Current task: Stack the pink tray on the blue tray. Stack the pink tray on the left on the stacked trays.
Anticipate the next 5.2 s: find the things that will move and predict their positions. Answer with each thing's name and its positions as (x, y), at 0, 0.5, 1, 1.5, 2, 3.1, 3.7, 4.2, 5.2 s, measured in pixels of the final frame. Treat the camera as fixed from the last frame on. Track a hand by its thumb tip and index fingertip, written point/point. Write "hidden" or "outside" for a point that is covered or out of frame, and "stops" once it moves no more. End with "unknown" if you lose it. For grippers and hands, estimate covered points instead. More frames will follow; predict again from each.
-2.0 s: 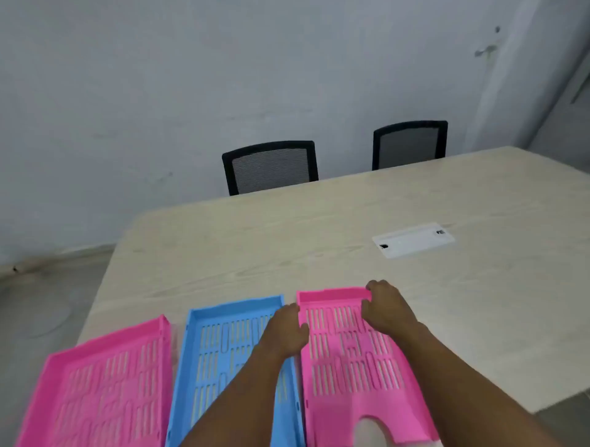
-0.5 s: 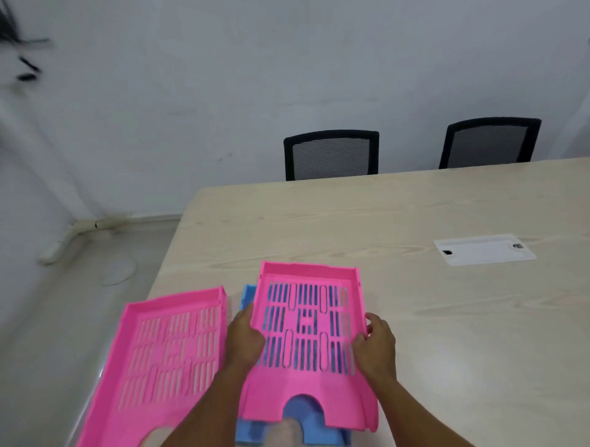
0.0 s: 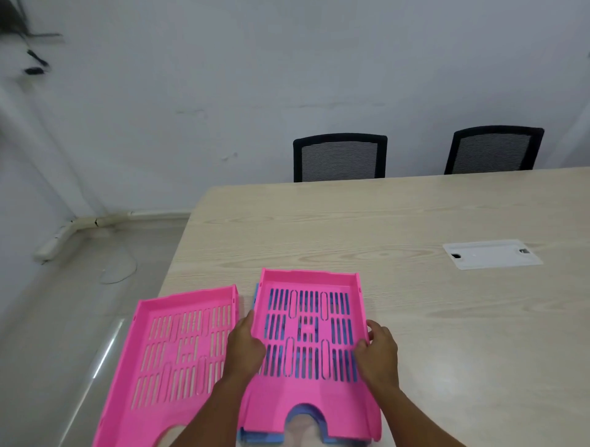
pink plastic letter tray: (309, 347) (303, 349) (303, 346) (312, 344) (326, 337) (316, 352) (316, 352) (316, 352) hidden
pink plastic letter tray: (180, 367) (180, 367) (180, 367) (180, 367) (180, 367) (181, 368) (177, 347) (262, 314) (331, 333)
left hand: (250, 347)/(249, 310) (248, 348)/(246, 314) (255, 339)/(248, 307) (261, 346)/(257, 330) (274, 340)/(273, 325) (128, 388)/(104, 376) (110, 372)/(101, 372) (200, 326)/(194, 321) (278, 338)/(275, 333)
right hand: (366, 341)/(360, 326) (363, 340)/(355, 331) (360, 339)/(356, 336) (368, 339)/(363, 338) (380, 336)/(373, 333) (218, 365)/(230, 341) (230, 326)/(226, 306) (320, 298)/(310, 281) (393, 319)/(388, 301)

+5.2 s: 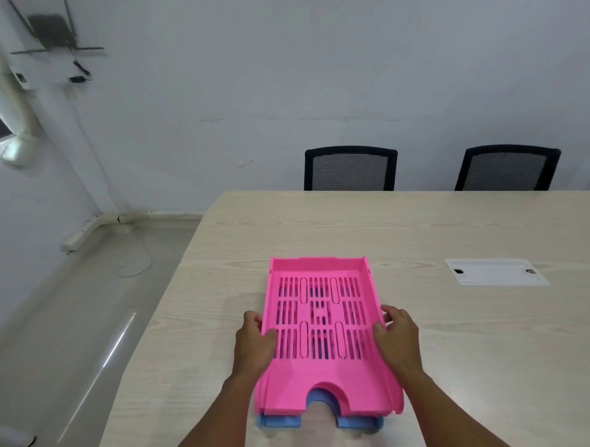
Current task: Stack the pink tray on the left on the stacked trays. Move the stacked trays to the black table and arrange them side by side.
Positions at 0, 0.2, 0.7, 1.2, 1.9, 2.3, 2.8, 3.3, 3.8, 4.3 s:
blue plastic letter tray: (320, 355) (320, 355) (320, 355) (317, 352) (317, 351) (293, 371) (169, 425) outside outside outside
pink plastic letter tray: (322, 332) (321, 329) (318, 328) (317, 329) (317, 327) (289, 348) (148, 407) outside outside outside
left hand: (270, 331)/(268, 326) (269, 328)/(265, 323) (271, 327)/(264, 318) (272, 311)/(267, 321) (275, 321)/(281, 322) (243, 357)/(245, 356) outside/(93, 441) outside outside outside
right hand: (381, 322)/(379, 306) (379, 323)/(375, 307) (375, 321)/(371, 309) (366, 307)/(365, 324) (366, 301)/(347, 311) (334, 306)/(314, 324) (195, 330)/(180, 360) outside outside outside

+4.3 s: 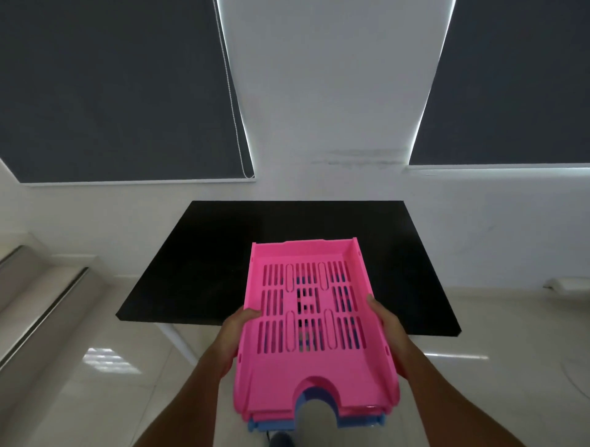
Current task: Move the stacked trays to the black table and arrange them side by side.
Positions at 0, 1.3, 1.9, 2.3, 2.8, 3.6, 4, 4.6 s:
pink plastic letter tray: hidden hidden (292, 243) (292, 243) (292, 243) (292, 243) (290, 245) (226, 246)
blue plastic letter tray: (311, 345) (291, 255) stops
pink plastic letter tray: (311, 323) (293, 230) (366, 227) (381, 246) (378, 257) stops
left hand: (261, 314)/(269, 314) (259, 217)/(267, 211) (332, 212)/(334, 200) (354, 230)/(354, 225) (354, 239)/(350, 232) (281, 216)/(280, 209) (254, 234)/(258, 233) (183, 232)/(189, 233)
right hand: (364, 300)/(346, 313) (327, 216)/(321, 211) (410, 215)/(404, 215) (426, 232)/(420, 228) (418, 243)/(413, 242) (329, 227)/(331, 229) (324, 237)/(321, 238) (254, 229)/(249, 229)

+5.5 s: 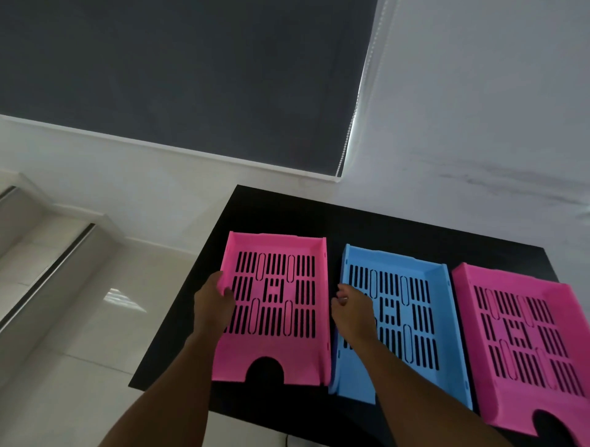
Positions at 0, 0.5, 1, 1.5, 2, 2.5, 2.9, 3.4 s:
pink plastic letter tray: (273, 308) (269, 304) (269, 304) (279, 302) (279, 300) (282, 288) (286, 275) (290, 274)
blue plastic letter tray: (395, 330) (395, 330) (401, 328) (405, 328) (403, 326) (404, 309) (404, 295) (409, 299)
pink plastic letter tray: (524, 351) (524, 351) (524, 351) (515, 353) (515, 353) (511, 336) (507, 324) (514, 325)
left hand: (225, 289)/(229, 278) (348, 313)/(322, 284) (357, 320)/(342, 291) (360, 320)/(347, 292) (358, 313)/(345, 288) (360, 296)/(348, 273) (362, 280)/(352, 258) (371, 300)/(355, 273)
right hand: (336, 298)/(330, 283) (443, 325)/(454, 316) (459, 357)/(488, 338) (465, 360)/(468, 341) (466, 363)/(463, 360) (464, 341)/(459, 340) (458, 325)/(456, 323) (477, 334)/(478, 330)

